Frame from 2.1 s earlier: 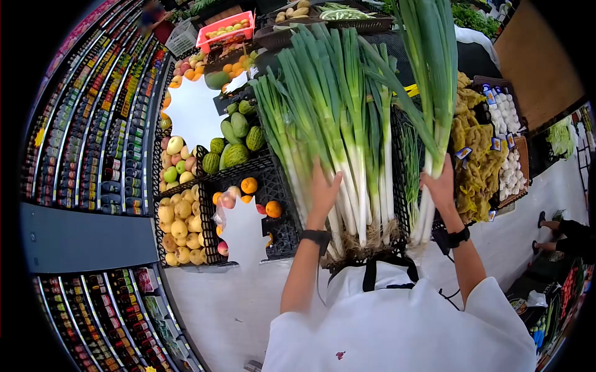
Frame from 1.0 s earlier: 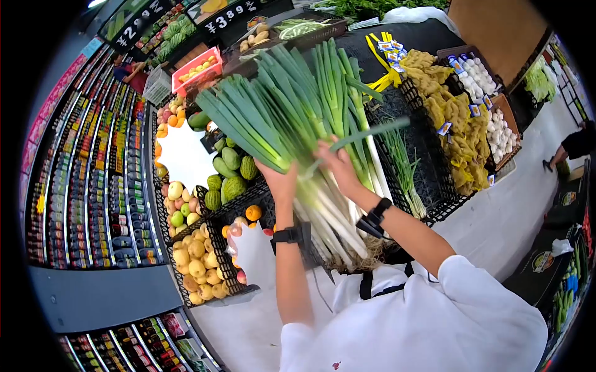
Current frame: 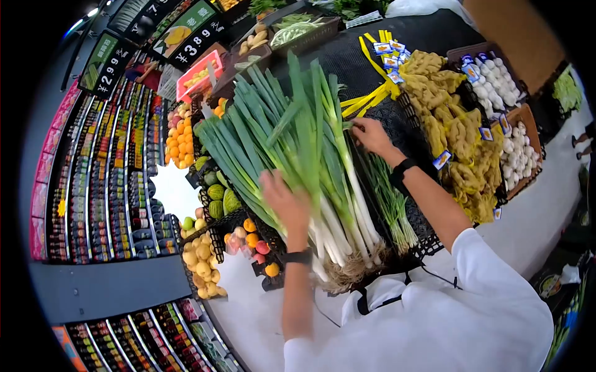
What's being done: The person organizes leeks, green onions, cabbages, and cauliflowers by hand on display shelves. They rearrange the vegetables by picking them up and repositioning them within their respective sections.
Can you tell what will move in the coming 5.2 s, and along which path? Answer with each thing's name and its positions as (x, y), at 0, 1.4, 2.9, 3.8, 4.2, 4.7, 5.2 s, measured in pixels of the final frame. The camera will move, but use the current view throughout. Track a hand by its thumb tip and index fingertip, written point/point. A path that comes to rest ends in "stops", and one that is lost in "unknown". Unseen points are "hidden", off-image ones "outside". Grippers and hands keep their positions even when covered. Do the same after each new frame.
leek leaf scrap: (347, 125) (344, 126) (319, 158) (483, 205) (528, 220) hidden hidden
left hand: (298, 185)/(275, 166) (342, 165)/(319, 148) (331, 172)/(311, 167) (335, 181)/(326, 175) (422, 222)/(420, 215) unknown
right hand: (352, 126)/(349, 118) (344, 132)/(340, 122) (321, 160)/(327, 157) (503, 206)/(502, 214) (539, 212)/(537, 219) unknown

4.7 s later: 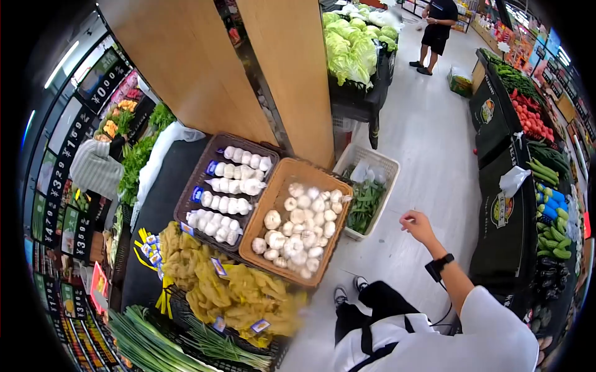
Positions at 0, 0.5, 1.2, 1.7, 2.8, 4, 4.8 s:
leafy green napa cabbage: hidden (352, 68) (352, 68) (352, 68) (353, 70) (355, 57) (353, 54)

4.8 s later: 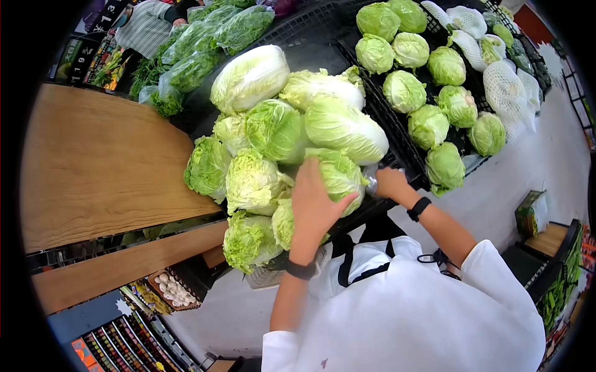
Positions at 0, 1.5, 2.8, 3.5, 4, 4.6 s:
clear plastic bag: (371, 179) (321, 36) stops
ruffled green napa cabbage: (337, 179) (341, 184) (335, 192) stops
smooth pale napa cabbage: (346, 130) (371, 144) (387, 161) stops
yellowish napa cabbage: (322, 89) (322, 89) (324, 100) (345, 98) (355, 106) (355, 114)
bright green napa cabbage: (277, 130) (277, 130) (277, 130) (282, 126) (287, 128) (306, 137)
left hand: (350, 191)/(314, 157) (357, 190)/(330, 167) (403, 191)/(373, 155) (289, 117)/(245, 103) (296, 127)/(259, 104) (305, 152)/(327, 124)
right hand: (374, 185)/(380, 177) (373, 154)/(364, 117) (292, 88)/(292, 72) (348, 104)/(341, 69) (374, 115)/(350, 72) (367, 126)/(340, 93)

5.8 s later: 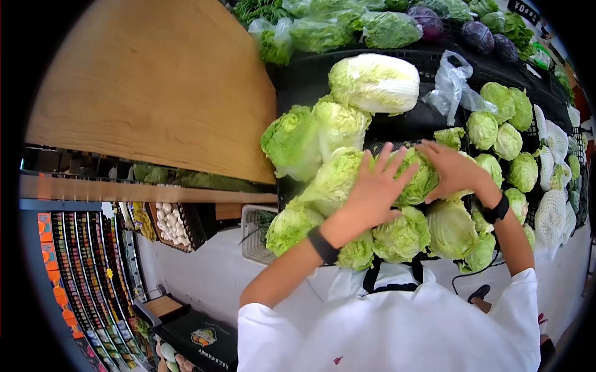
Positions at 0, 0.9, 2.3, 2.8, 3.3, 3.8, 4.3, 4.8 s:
pale yellow napa cabbage: (333, 181) (325, 192) (344, 173) stops
pale frilly napa cabbage: (340, 125) (340, 125) (342, 131) (340, 138) (336, 134) (344, 121) (333, 126) (331, 124)
large white-stemmed napa cabbage: (374, 84) (374, 84) (371, 89) (379, 93) (387, 119) (428, 117) (442, 126) (435, 126)
left hand: (394, 207)/(412, 159) (300, 163)/(283, 116) (345, 127)/(326, 96) (342, 129)/(335, 96) (341, 121)/(350, 97) (346, 142)/(349, 104) (340, 147)/(335, 110) (369, 142)/(366, 101)
right hand: (428, 198)/(418, 144) (350, 201)/(324, 167) (362, 94)/(352, 53) (385, 110)/(386, 61) (370, 134)/(354, 89) (435, 116)/(443, 83) (446, 124)/(468, 100) (439, 132)/(460, 97)

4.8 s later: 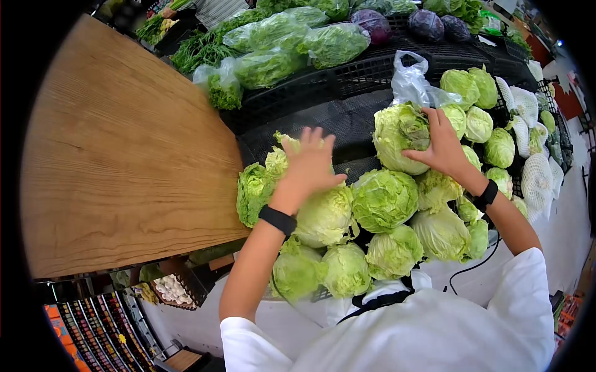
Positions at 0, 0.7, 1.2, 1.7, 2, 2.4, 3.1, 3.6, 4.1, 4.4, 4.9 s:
round green cabbage: (476, 238) (476, 238) (471, 236) (474, 236) (472, 236) (467, 238) (462, 243) stops
round green cabbage: (512, 215) (512, 215) (512, 215) (512, 215) (512, 215) (512, 216) (523, 212) (534, 216) (540, 208) stops
left hand: (340, 177)/(328, 134) (395, 246)/(404, 220) (478, 281)/(483, 271) (475, 261)/(480, 245) (480, 254)/(489, 230) (482, 251)/(488, 227) (496, 205)/(512, 176) (496, 201)/(511, 176) (496, 201)/(507, 171) (502, 184)/(480, 169) (504, 197)/(503, 168)
right hand: (409, 149)/(424, 106) (490, 231)/(496, 224) (467, 251)/(488, 220) (474, 251)/(486, 221) (497, 216)/(502, 199) (513, 229)/(519, 199) (516, 232)/(519, 207) (521, 230)/(516, 201) (505, 204)/(510, 173) (511, 174)/(502, 181) (510, 192)/(513, 168)

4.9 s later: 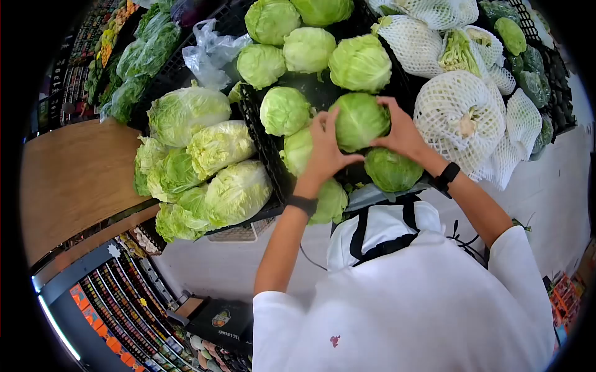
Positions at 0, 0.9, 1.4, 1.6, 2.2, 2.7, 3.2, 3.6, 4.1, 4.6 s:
round green cabbage: (272, 20) (272, 20) (272, 20) (272, 20) (272, 20) (272, 20) (272, 20) (272, 20) (273, 18) (258, 26)
left hand: (357, 146)/(334, 103) (370, 148)/(346, 100) (364, 154)/(341, 107) (360, 155)/(340, 107) (283, 125)/(279, 97) (275, 75)/(251, 46) (270, 78)/(249, 46) (273, 75)/(251, 48) (289, 32)/outside (261, 32)/(267, 3)
right hand: (371, 138)/(379, 98) (393, 186)/(395, 141) (399, 172)/(394, 140) (365, 91)/(368, 66) (355, 80)/(343, 43) (359, 76)/(340, 42) (302, 66)/(292, 24) (299, 76)/(295, 35) (315, 18)/outside (316, 19)/outside

